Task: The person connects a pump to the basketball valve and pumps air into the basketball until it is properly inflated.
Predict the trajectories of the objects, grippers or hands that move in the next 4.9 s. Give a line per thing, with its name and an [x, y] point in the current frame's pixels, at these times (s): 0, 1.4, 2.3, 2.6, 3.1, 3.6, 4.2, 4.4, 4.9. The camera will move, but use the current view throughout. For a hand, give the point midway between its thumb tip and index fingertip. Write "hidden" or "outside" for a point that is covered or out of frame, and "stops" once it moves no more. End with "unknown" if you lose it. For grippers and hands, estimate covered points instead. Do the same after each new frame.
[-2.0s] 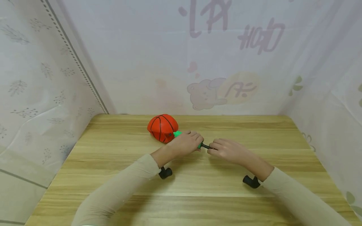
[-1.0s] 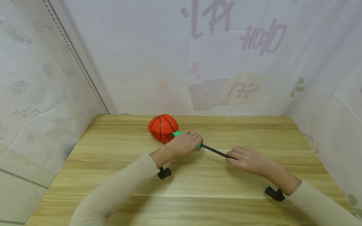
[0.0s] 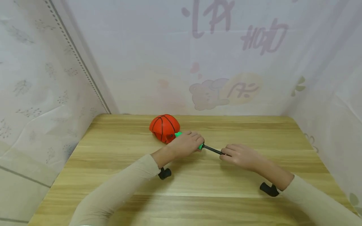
right hand: [219, 157] [216, 155] [210, 152] [205, 150] [222, 159] [214, 155] [207, 152] [217, 158] [219, 158]

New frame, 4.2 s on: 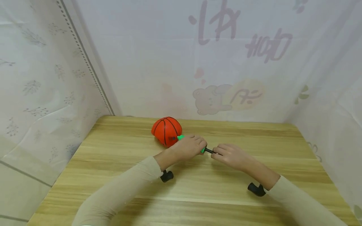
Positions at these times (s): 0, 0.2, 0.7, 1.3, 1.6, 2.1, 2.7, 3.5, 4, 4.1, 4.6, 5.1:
right hand: [209, 156] [219, 162] [222, 163] [206, 154] [219, 162] [224, 164] [207, 155] [223, 165] [207, 155] [208, 155] [227, 169] [211, 159]

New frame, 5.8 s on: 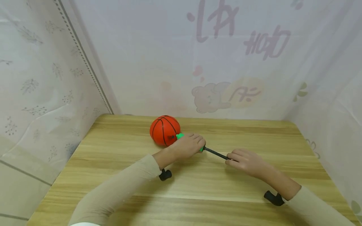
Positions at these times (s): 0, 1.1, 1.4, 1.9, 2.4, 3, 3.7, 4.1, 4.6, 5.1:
right hand: [224, 163] [210, 155] [223, 161] [219, 160] [207, 153] [227, 164] [207, 153] [223, 162] [223, 161] [205, 153]

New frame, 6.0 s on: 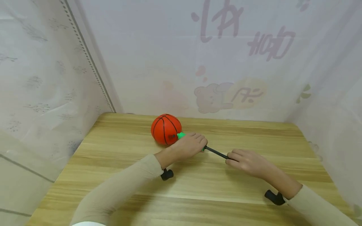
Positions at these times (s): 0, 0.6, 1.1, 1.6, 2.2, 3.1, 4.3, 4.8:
right hand: [224, 163] [212, 155] [231, 165] [211, 154] [222, 162] [208, 151] [213, 154] [215, 157]

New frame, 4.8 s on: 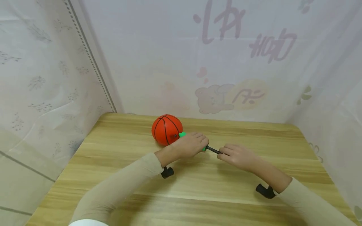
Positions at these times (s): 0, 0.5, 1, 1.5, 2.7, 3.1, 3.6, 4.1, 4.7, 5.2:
right hand: [216, 157] [229, 164] [212, 154] [224, 163] [218, 158] [229, 162] [211, 153] [219, 159] [223, 159] [209, 151]

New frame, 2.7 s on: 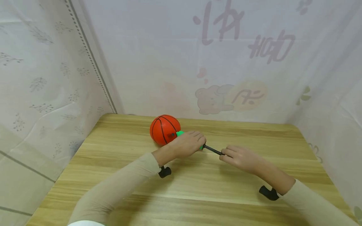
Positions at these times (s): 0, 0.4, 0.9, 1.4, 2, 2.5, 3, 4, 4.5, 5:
right hand: [218, 159] [229, 163] [210, 153] [219, 159] [223, 159] [209, 152] [230, 162] [218, 159] [226, 162] [210, 152]

